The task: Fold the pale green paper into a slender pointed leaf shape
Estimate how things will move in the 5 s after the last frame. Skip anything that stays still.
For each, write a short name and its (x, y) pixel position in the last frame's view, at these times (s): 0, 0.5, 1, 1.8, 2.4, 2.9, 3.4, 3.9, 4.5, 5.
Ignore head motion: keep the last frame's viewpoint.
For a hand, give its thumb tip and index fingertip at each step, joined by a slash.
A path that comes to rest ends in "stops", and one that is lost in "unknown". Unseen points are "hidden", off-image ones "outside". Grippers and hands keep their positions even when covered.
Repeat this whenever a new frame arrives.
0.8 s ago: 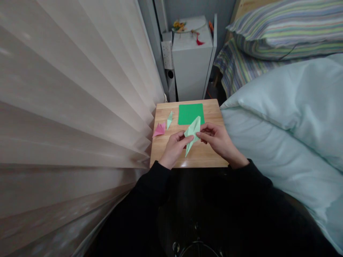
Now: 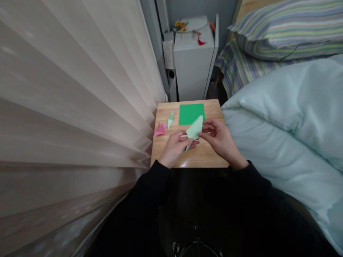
pale green folded paper: (194, 131) (199, 131) (194, 132) (191, 137) (194, 139) (193, 128) (190, 129) stops
left hand: (196, 139)/(193, 136) (198, 135)/(203, 135) (197, 137)/(194, 132) (196, 139)/(196, 142) (193, 137)/(186, 127) (196, 137)/(197, 132) (197, 137)/(193, 131) (198, 138)/(195, 134) (197, 135)/(191, 136) (196, 135)/(191, 137)
right hand: (197, 134)/(201, 125) (200, 133)/(203, 132) (208, 124)/(209, 124) (195, 136)/(198, 137) (197, 137)/(201, 130) (199, 132)/(201, 129) (196, 138)/(198, 133) (195, 137)/(199, 138) (195, 139)/(202, 140) (194, 138)/(202, 140)

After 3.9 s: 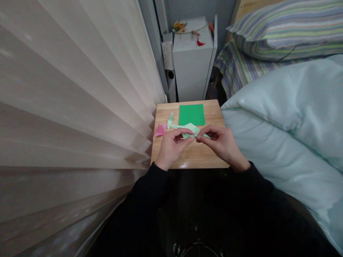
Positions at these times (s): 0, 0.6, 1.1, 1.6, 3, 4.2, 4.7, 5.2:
pale green folded paper: (191, 131) (192, 132) (192, 132) (192, 132) (197, 145) (195, 143) (196, 141) (194, 138)
left hand: (198, 139)/(194, 135) (197, 136)/(191, 137) (196, 136)/(191, 138) (198, 136)/(191, 139) (194, 150)/(198, 140) (201, 144)/(199, 140) (201, 144)/(196, 139) (200, 142)/(199, 134)
right hand: (195, 138)/(199, 138) (195, 139)/(202, 141) (194, 139)/(202, 141) (194, 139)/(203, 140) (203, 145)/(211, 138) (200, 140)/(209, 136) (201, 138)/(209, 127) (197, 135)/(204, 136)

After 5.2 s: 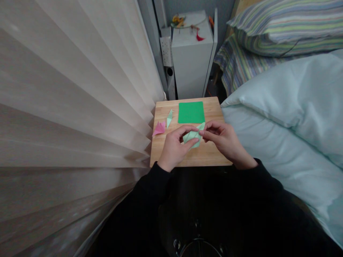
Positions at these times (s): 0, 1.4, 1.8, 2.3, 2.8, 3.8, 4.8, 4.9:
pale green folded paper: (194, 136) (192, 137) (191, 136) (191, 138) (194, 145) (193, 143) stops
left hand: (200, 140)/(199, 131) (199, 138)/(198, 136) (197, 136)/(199, 130) (199, 137)/(198, 138) (201, 138)/(200, 141) (198, 139)/(199, 143) (202, 143)/(202, 138) (202, 143)/(202, 137)
right hand: (197, 133)/(204, 134) (196, 136)/(201, 137) (196, 134)/(201, 133) (196, 136)/(201, 135) (197, 135)/(202, 135) (202, 127)/(202, 138) (201, 136)/(207, 137) (202, 135)/(209, 137)

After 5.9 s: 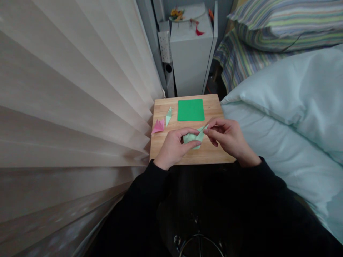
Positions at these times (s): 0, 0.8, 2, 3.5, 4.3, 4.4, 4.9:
left hand: (201, 142)/(200, 135) (200, 144)/(198, 136) (197, 147)/(192, 142) (201, 140)/(200, 141) (201, 139)/(201, 140) (200, 137)/(200, 138) (200, 134)/(200, 135)
right hand: (202, 130)/(208, 133) (199, 139)/(201, 136) (201, 142)/(203, 140) (198, 139)/(201, 139) (199, 136)/(203, 138) (198, 137)/(202, 136) (198, 131)/(203, 133)

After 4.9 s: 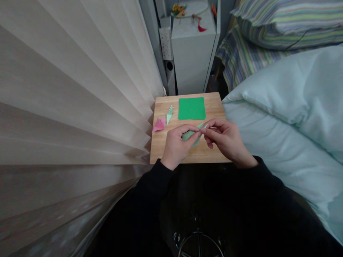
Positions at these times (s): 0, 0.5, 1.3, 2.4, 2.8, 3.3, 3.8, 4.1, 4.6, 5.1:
left hand: (201, 132)/(201, 134) (202, 132)/(200, 133) (200, 132)/(200, 133) (196, 129)/(193, 133) (194, 127)/(191, 133) (193, 124)/(192, 130) (195, 126)/(191, 134) (196, 127)/(190, 137) (189, 123)/(185, 136) (188, 120)/(188, 129)
right hand: (200, 129)/(205, 132) (200, 128)/(206, 131) (202, 124)/(204, 130) (197, 132)/(198, 136) (195, 131)/(198, 135) (194, 132)/(196, 137) (195, 132)/(198, 138) (194, 132)/(199, 137) (193, 134)/(194, 137) (195, 132)/(197, 136)

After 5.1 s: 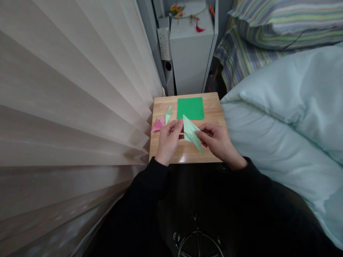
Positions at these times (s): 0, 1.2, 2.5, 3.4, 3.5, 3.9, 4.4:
pale green folded paper: (191, 132) (194, 139) (194, 144) (196, 143) (196, 143) (199, 145) (200, 144)
left hand: (186, 120)/(186, 129) (194, 137)/(192, 135) (194, 141)/(195, 139) (199, 142)/(198, 138) (200, 142)/(199, 139) (203, 140)/(202, 142) (204, 138)/(202, 141)
right hand: (194, 132)/(196, 135) (198, 137)/(200, 134) (199, 140)/(200, 139) (200, 136)/(201, 135) (199, 135)/(203, 129) (200, 135)/(204, 128) (200, 130)/(204, 125)

